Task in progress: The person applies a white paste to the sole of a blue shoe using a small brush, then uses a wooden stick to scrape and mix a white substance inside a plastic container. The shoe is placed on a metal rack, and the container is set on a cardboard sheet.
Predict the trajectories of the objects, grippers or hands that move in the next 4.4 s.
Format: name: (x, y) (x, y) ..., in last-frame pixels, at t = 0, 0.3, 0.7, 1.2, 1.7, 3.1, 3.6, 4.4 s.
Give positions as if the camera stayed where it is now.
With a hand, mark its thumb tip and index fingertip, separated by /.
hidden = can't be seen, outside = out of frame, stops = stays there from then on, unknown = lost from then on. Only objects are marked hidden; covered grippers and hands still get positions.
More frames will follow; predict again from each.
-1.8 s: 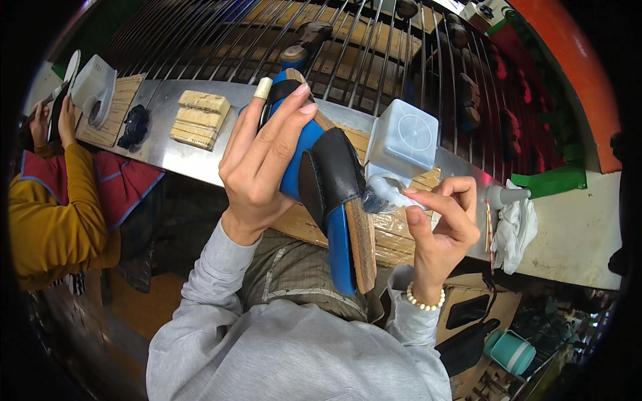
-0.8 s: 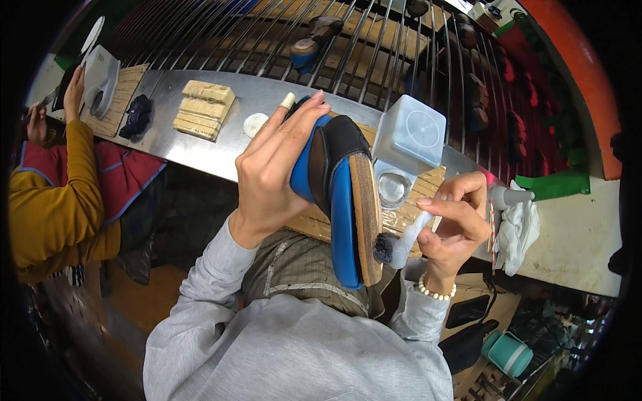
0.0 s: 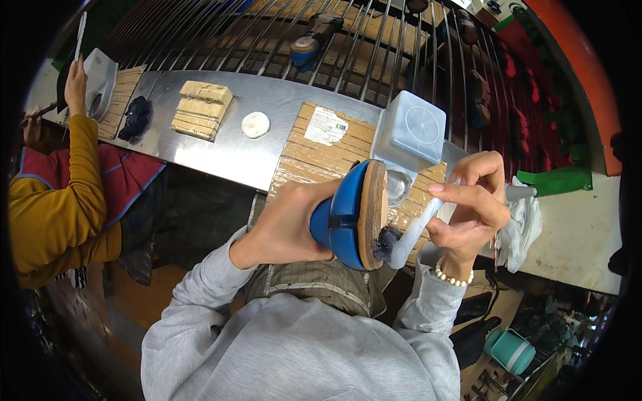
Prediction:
black-strap sandal on blue last: (351, 216) (352, 220) (339, 207) (327, 73) (354, 38) (429, 72) stops
black-strap sandal on blue last: (315, 40) (315, 40) (315, 40) (315, 40) (315, 40) (315, 40) (321, 44) (210, 101)
small white brush with dark bristles: (417, 227) (412, 224) (443, 186) (457, 194) (444, 197) (438, 199) (443, 195) (418, 201)
left hand: (334, 249)/(353, 189) (331, 269)/(349, 233) (335, 273)/(355, 216) (303, 83)/(333, 82) (348, 50)/(373, 45) (392, 66)/(406, 89) (320, 61)/(314, 28) (191, 89)/(247, 65)
right hand: (402, 223)/(430, 183) (401, 219)/(426, 180) (436, 192)/(441, 173) (458, 206)/(454, 209) (448, 206)/(450, 210) (443, 207)/(446, 211) (447, 204)/(449, 208) (434, 211)/(442, 205)

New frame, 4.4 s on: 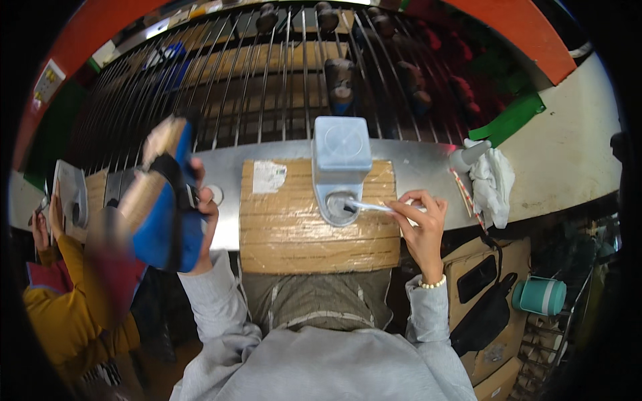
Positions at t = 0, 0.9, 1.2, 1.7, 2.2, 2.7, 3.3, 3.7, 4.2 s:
black-strap sandal on blue last: (160, 195) (200, 228) (245, 216) (284, 228) (303, 239) (309, 242) (310, 242) (294, 238) (270, 230)
small white brush with dark bristles: (373, 208) (368, 208) (350, 224) (347, 193) (361, 173) (382, 206) (381, 238) (380, 250) (362, 230)
left hand: (144, 189)/(177, 157) (160, 257)/(195, 194) (266, 282)/(252, 193) (310, 324)/(311, 221) (314, 316)/(303, 215) (313, 319)/(300, 212) (309, 330)/(315, 255) (305, 331)/(305, 219) (282, 302)/(266, 198)
right hand: (391, 210)/(396, 201) (383, 206)/(387, 204) (350, 235)/(365, 199) (341, 214)/(364, 168) (355, 196)/(385, 156) (359, 213)/(383, 165) (359, 235)/(381, 184) (367, 245)/(381, 202) (352, 232)/(365, 192)

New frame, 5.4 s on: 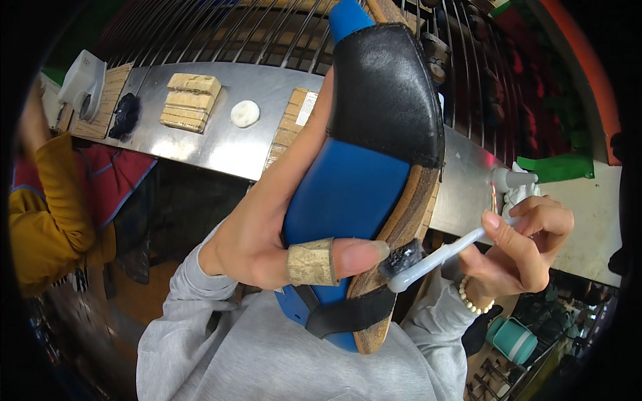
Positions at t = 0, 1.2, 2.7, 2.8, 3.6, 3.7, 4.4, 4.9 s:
black-strap sandal on blue last: (363, 175) (383, 201) (361, 190) (363, 192) (357, 174) (360, 177) (358, 175) (344, 182)
small white brush with dark bristles: (441, 255) (435, 278) (431, 265) (431, 265) (429, 246) (429, 246) (423, 269) (430, 202)
left hand: (386, 272)/(343, 112) (379, 308)/(378, 113) (359, 250)/(302, 106) (363, 257)/(310, 101) (358, 229)/(290, 85) (355, 270)/(308, 67) (372, 231)/(318, 79) (340, 206)/(324, 104)
right hand: (433, 254)/(486, 217) (438, 284)/(477, 231) (439, 262)/(478, 218) (438, 266)/(476, 223) (433, 250)/(467, 205) (439, 249)/(475, 206) (424, 255)/(453, 214) (426, 218)/(454, 192)

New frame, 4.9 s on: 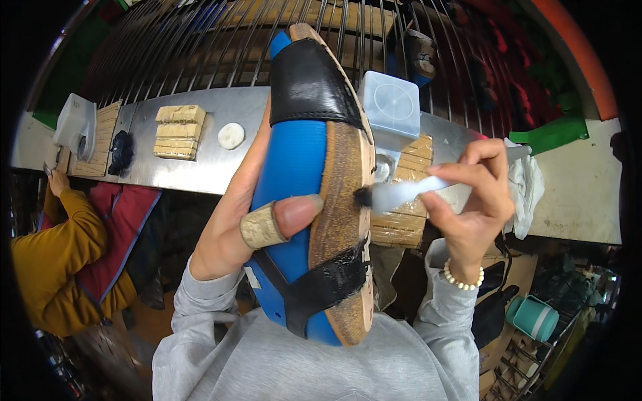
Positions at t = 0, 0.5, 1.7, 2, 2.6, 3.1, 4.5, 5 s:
black-strap sandal on blue last: (313, 185) (291, 182) (255, 170) (265, 174) (275, 189) (301, 239) (317, 264) (129, 132)
small white brush with dark bristles: (406, 191) (383, 241) (387, 233) (394, 222) (393, 245) (388, 249) (416, 156) (399, 175)
left hand: (301, 208)/(289, 116) (242, 200)/(271, 135) (229, 194)/(222, 97) (257, 183)/(235, 79) (259, 203)/(245, 102) (292, 196)/(320, 189) (272, 252)/(304, 187) (95, 219)/(110, 106)
right hand: (406, 208)/(429, 177) (392, 225)/(403, 204) (383, 247)/(400, 191) (393, 247)/(420, 181) (388, 258)/(395, 195) (385, 266)/(387, 195) (417, 170)/(425, 153) (407, 180)/(421, 174)

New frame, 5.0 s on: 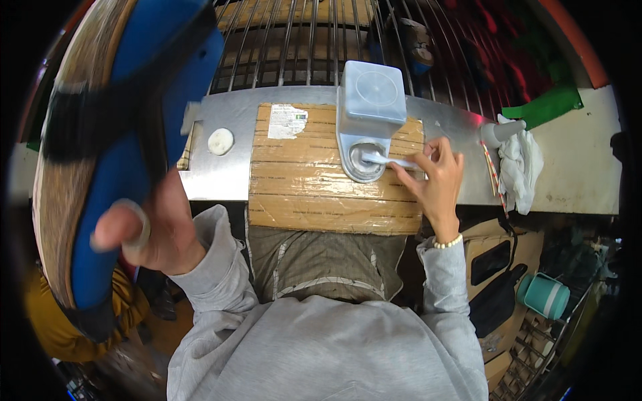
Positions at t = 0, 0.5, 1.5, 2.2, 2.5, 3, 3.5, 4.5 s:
black-strap sandal on blue last: (115, 150) (255, 157) (310, 163) (321, 166) (312, 169) (286, 156) (286, 157) (268, 152)
small white brush with dark bristles: (391, 161) (402, 184) (425, 165) (430, 171) (428, 168) (387, 153) (397, 199) (384, 172)
left hand: (91, 236)/(96, 128) (209, 169)/(163, 83) (312, 214)/(252, 93) (313, 208)/(267, 96) (308, 195)/(254, 89) (290, 189)/(225, 77) (311, 169)/(240, 73) (307, 137)/(260, 120)
right hand: (399, 166)/(413, 158) (394, 195)/(413, 168) (402, 176)/(444, 122) (407, 177)/(449, 120) (401, 174)/(432, 127) (377, 172)/(404, 130) (376, 199)/(402, 151) (375, 195)/(400, 148)

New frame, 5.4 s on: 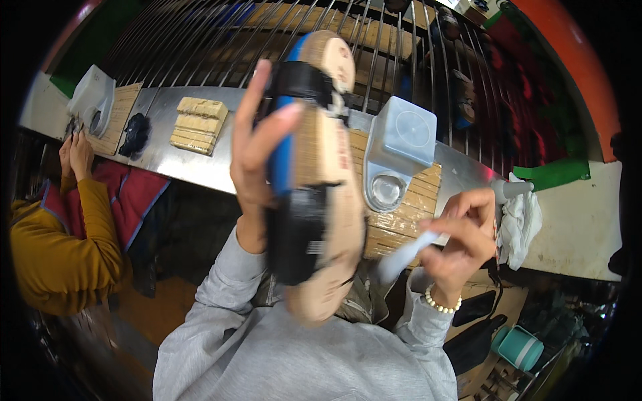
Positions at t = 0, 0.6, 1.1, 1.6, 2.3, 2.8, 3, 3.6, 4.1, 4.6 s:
black-strap sandal on blue last: (313, 178) (256, 173) (316, 182) (320, 187) (325, 198) (337, 211) (342, 222) (357, 243) (334, 234) (325, 220)
small white brush with dark bristles: (409, 253) (412, 207) (385, 224) (396, 205) (407, 242) (413, 245) (412, 243) (422, 239) (393, 218) (370, 194)
left hand: (326, 149)/(293, 106) (243, 138)/(223, 89) (302, 140)/(276, 91) (318, 152)/(305, 105) (322, 164)/(308, 108) (330, 195)/(322, 132) (342, 219)/(331, 158) (334, 295)/(344, 263) (336, 316)/(370, 253) (327, 300)/(366, 222)
right hand: (400, 247)/(424, 219) (420, 211)/(427, 208) (374, 238)/(392, 206) (387, 223)/(410, 191) (389, 244)/(407, 203) (391, 248)/(412, 204) (391, 240)/(413, 197) (410, 231)/(434, 190) (393, 224)/(405, 184) (383, 200)/(390, 171)

